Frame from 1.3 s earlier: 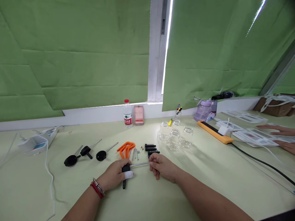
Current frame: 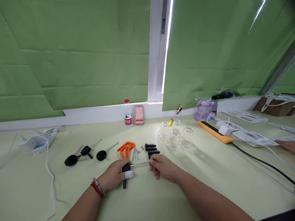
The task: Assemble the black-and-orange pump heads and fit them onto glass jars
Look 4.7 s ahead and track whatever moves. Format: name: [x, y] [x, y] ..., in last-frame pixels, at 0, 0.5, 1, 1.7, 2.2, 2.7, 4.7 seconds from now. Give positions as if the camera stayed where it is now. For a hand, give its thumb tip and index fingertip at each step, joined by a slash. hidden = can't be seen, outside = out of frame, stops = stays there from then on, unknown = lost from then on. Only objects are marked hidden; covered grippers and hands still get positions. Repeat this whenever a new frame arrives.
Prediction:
black pump head with metal tube: [127, 168] [127, 167] [127, 167] [127, 168] [127, 168] [105, 149] [94, 141]
left hand: [132, 172]/[132, 168] [133, 172]/[132, 169] [133, 173]/[133, 169] [133, 173]/[132, 169] [132, 172]/[132, 169] [112, 149]/[106, 148] [97, 145]/[98, 143]

